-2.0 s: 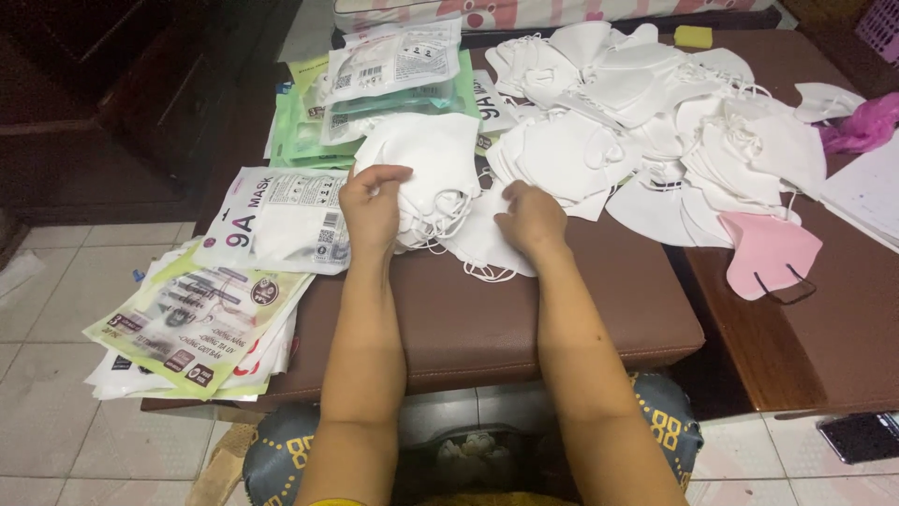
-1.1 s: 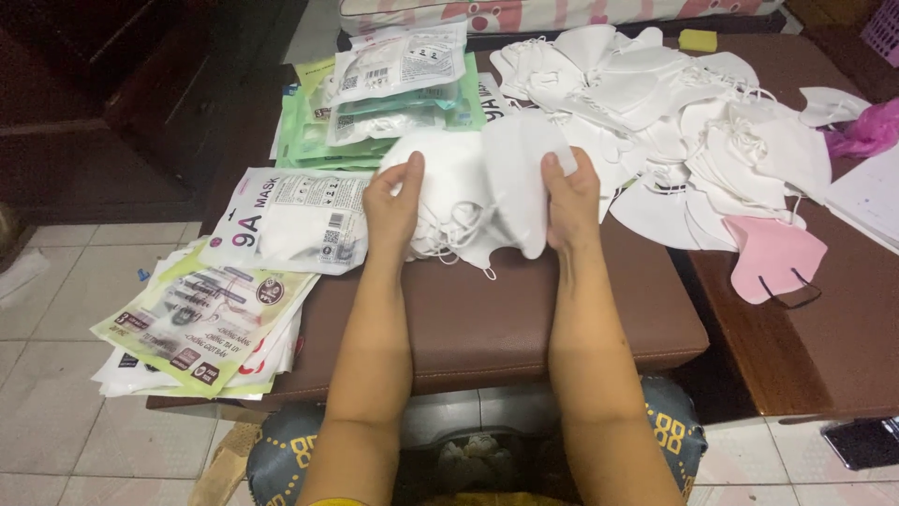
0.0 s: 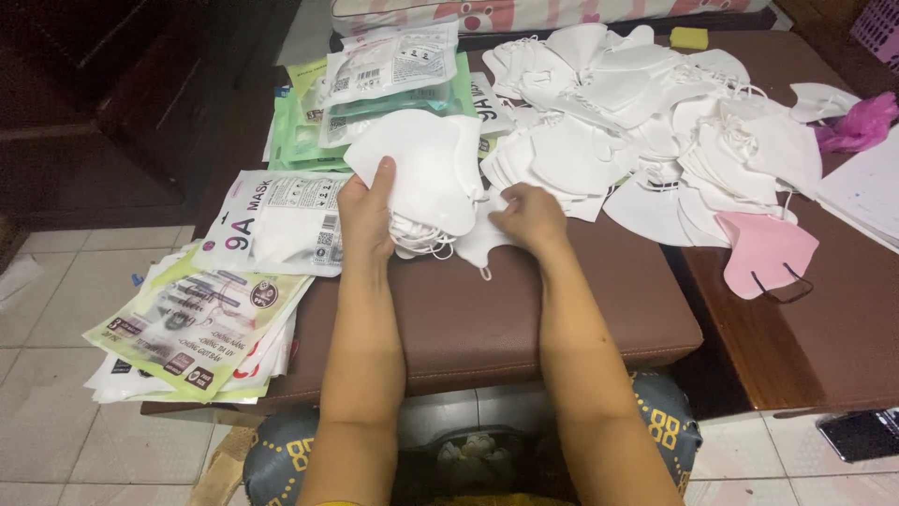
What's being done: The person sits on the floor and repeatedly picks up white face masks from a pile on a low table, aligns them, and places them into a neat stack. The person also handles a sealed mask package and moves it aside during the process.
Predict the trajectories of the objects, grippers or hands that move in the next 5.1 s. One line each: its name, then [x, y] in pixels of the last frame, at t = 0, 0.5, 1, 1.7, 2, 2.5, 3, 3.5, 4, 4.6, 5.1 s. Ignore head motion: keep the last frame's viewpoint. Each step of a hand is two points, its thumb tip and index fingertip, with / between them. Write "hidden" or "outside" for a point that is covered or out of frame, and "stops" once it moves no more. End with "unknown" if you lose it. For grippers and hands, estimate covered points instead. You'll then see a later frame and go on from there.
stack of white face masks: [419, 173] [427, 176] [429, 174] [433, 178] [442, 179] [465, 199] [476, 220] [445, 189] [446, 190] [443, 192] [450, 190]
white face mask: [487, 225] [519, 182] hidden hidden hidden hidden hidden hidden hidden hidden hidden
white face mask: hidden hidden [567, 156] [539, 164] [523, 178] [502, 203] hidden hidden hidden hidden hidden
left hand: [392, 156]/[390, 157] [414, 165]/[411, 165] [404, 156]/[402, 159] [412, 160]/[410, 164] [432, 169]/[429, 176] [463, 178]/[457, 192] [489, 201]/[473, 200] [418, 167]/[403, 162] [418, 166]/[406, 163] [420, 165]/[400, 176] [420, 165]/[395, 178]
right hand: [493, 216]/[504, 197] [542, 165]/[555, 157] [569, 196]/[582, 163] [546, 171]/[562, 171] [534, 166]/[551, 140] [518, 161]/[527, 161] [490, 180]/[502, 173] [574, 221]/[565, 171] [551, 213]/[553, 190] [538, 182]/[524, 153] [539, 167]/[530, 152]

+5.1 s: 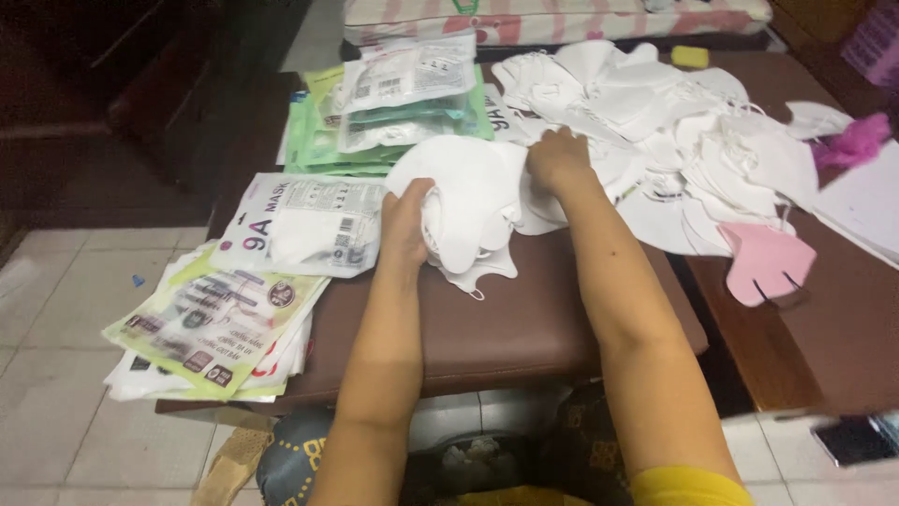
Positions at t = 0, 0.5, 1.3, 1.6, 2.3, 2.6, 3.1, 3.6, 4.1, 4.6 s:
stack of white face masks: [461, 197] [438, 176] [457, 183] [465, 191] [398, 160] [401, 167] [452, 187] [455, 189] [454, 186] [445, 181]
small white face mask: [483, 270] [483, 270] [483, 270] [483, 270] [463, 254] [461, 251] [494, 193] hidden hidden hidden
white face mask: [545, 180] [514, 174] [498, 171] hidden hidden hidden hidden hidden hidden hidden
white face mask: hidden hidden hidden hidden hidden [550, 169] [550, 169] [549, 170] [538, 170] [568, 170]
left hand: [434, 172]/[406, 184] [415, 172]/[408, 170] [446, 179]/[436, 158] [464, 173]/[450, 160] [368, 154]/[377, 147] [382, 151]/[386, 143] [432, 158]/[429, 156] [448, 181]/[434, 162] [446, 181]/[426, 159] [439, 176]/[413, 162]
right hand: [545, 176]/[536, 162] [530, 175]/[520, 172] [539, 145]/[540, 148] [503, 168]/[505, 171] [460, 232]/[480, 205] [470, 234]/[478, 212] [500, 180]/[508, 179] [535, 215]/[548, 173] [557, 174]/[556, 165] [604, 169]/[589, 159]

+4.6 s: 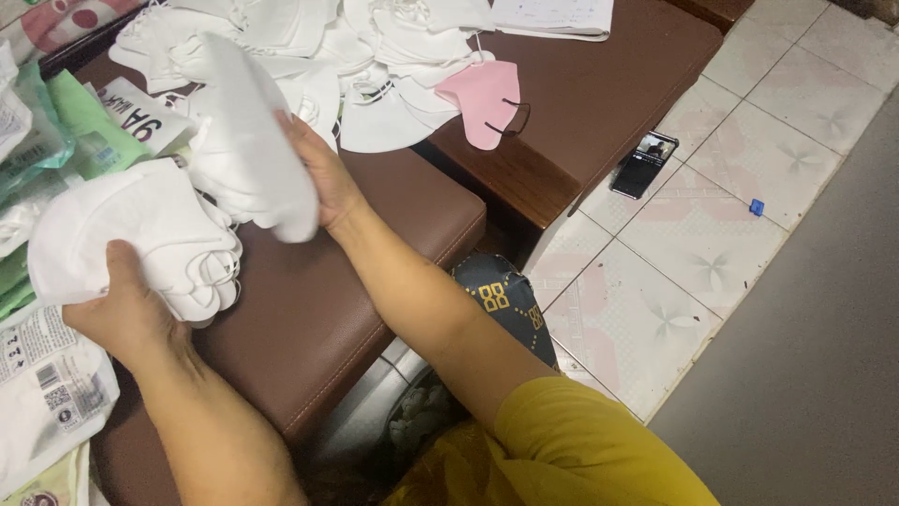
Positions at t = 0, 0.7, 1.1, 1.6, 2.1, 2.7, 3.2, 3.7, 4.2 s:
stack of white face masks: [133, 239] [179, 239] [161, 236] [173, 234] [183, 201] [218, 207] [233, 192] [81, 236] [126, 220]
white face mask: hidden [247, 148] [265, 139] [250, 167] [220, 180] hidden hidden hidden hidden
left hand: [117, 242]/[70, 248] [144, 217]/[112, 229] [122, 239]/[98, 221] [147, 234]/[114, 216] [186, 176]/[113, 171] [216, 206]/[183, 174] [209, 200]/[166, 173] [66, 248]/[39, 226] [90, 230]/[68, 211]
right hand: [279, 117]/[259, 114] [256, 140]/[255, 133] [282, 191]/[267, 156] [268, 153]/[263, 162] [250, 144]/[245, 140] [231, 169]/[232, 124] [234, 153]/[237, 134] [243, 141]/[242, 139] [252, 212]/[232, 167]

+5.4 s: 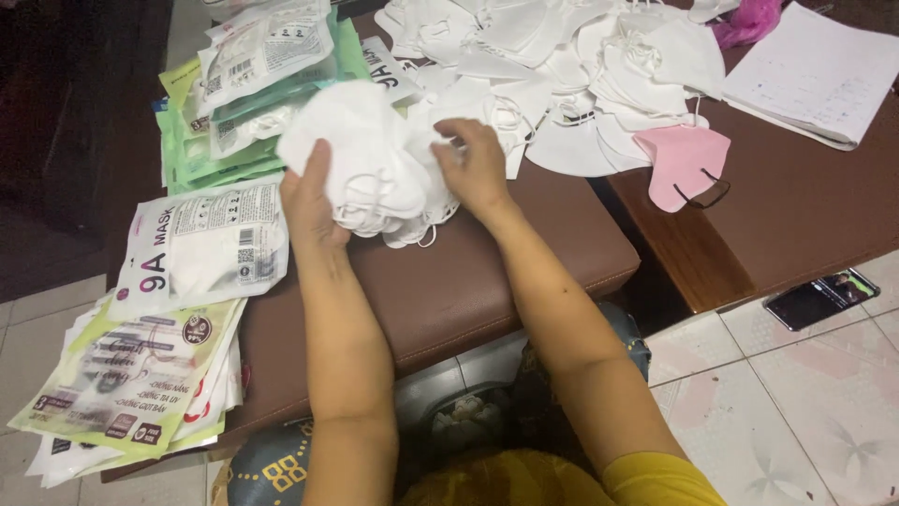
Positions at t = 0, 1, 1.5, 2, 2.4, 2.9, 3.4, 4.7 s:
stack of white face masks: [358, 155] [394, 161] [369, 147] [362, 145] [370, 145] [370, 144] [354, 149] [342, 143]
white face mask: hidden hidden hidden [448, 123] [450, 124] [446, 126] [447, 106] [460, 103]
left hand: [323, 137]/[325, 138] [394, 133]/[385, 139] [354, 141]/[347, 125] [345, 142]/[336, 123] [353, 137]/[344, 119] [355, 136]/[346, 118] [336, 139]/[319, 144] [319, 125]/[310, 125]
right hand: [436, 146]/[437, 126] [421, 158]/[419, 132] [427, 174]/[434, 155] [436, 162]/[458, 122] [446, 153]/[448, 145] [434, 170]/[438, 156] [479, 122]/[481, 107] [488, 110]/[489, 103]

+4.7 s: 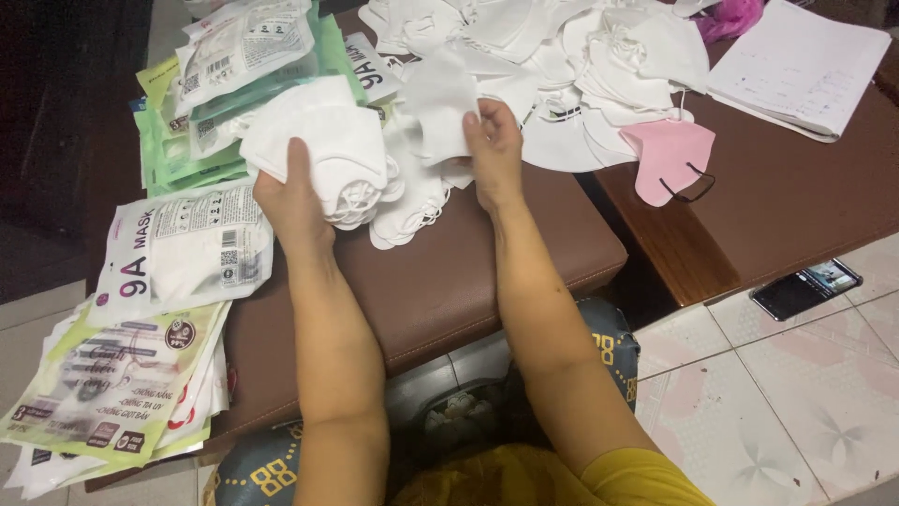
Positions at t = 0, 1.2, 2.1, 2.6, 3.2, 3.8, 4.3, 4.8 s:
stack of white face masks: [320, 148] [335, 159] [408, 166] [406, 167] [417, 156] [418, 152] [411, 164] [320, 161]
white face mask: [440, 105] [443, 120] [422, 141] [449, 122] hidden hidden hidden hidden
left hand: [296, 129]/[288, 129] [325, 171]/[339, 156] [380, 147]/[391, 150] [380, 150]/[390, 146] [371, 129]/[399, 138] [385, 145]/[374, 131] [385, 138]/[386, 132] [300, 143]/[264, 118]
right hand: [467, 112]/[469, 105] [481, 115]/[490, 103] [477, 113]/[478, 109] [506, 112]/[501, 110] [472, 117]/[474, 108] [478, 113]/[479, 102] [458, 115]/[465, 113] [418, 174]/[437, 125]

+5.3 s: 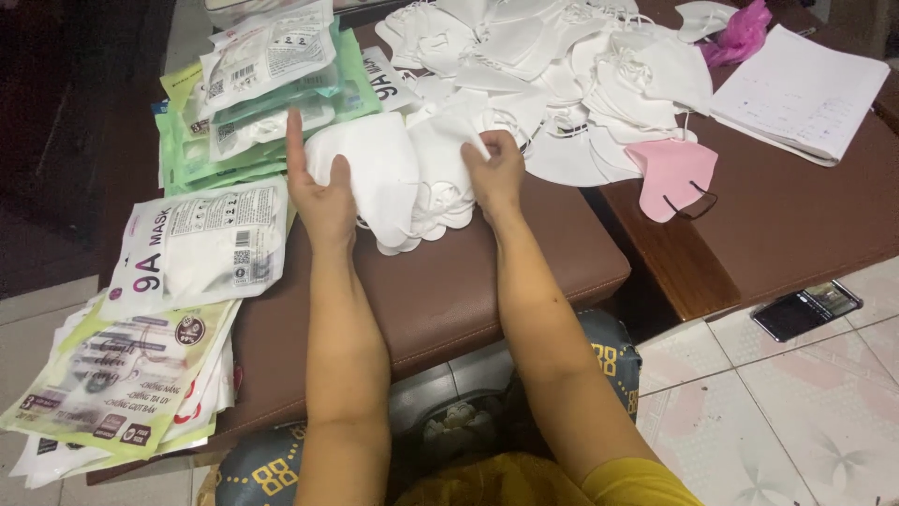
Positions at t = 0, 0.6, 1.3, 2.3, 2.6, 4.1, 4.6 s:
stack of white face masks: [368, 169] [366, 175] [390, 172] [400, 168] [408, 167] [314, 138] [342, 143]
white face mask: [447, 152] [472, 135] [446, 141] [438, 160] [450, 149] hidden hidden
white face mask: hidden hidden hidden hidden hidden [416, 171] [450, 121]
left hand: [339, 157]/[288, 113] [336, 160]/[275, 124] [388, 157]/[324, 132] [360, 155]/[311, 134] [355, 142]/[347, 127] [286, 149]/[283, 128] [326, 144]/[316, 133]
right hand: [467, 147]/[479, 139] [495, 119]/[498, 109] [465, 138]/[479, 128] [446, 152]/[462, 130] [461, 138]/[480, 129] [426, 189]/[446, 144] [478, 132]/[487, 125]

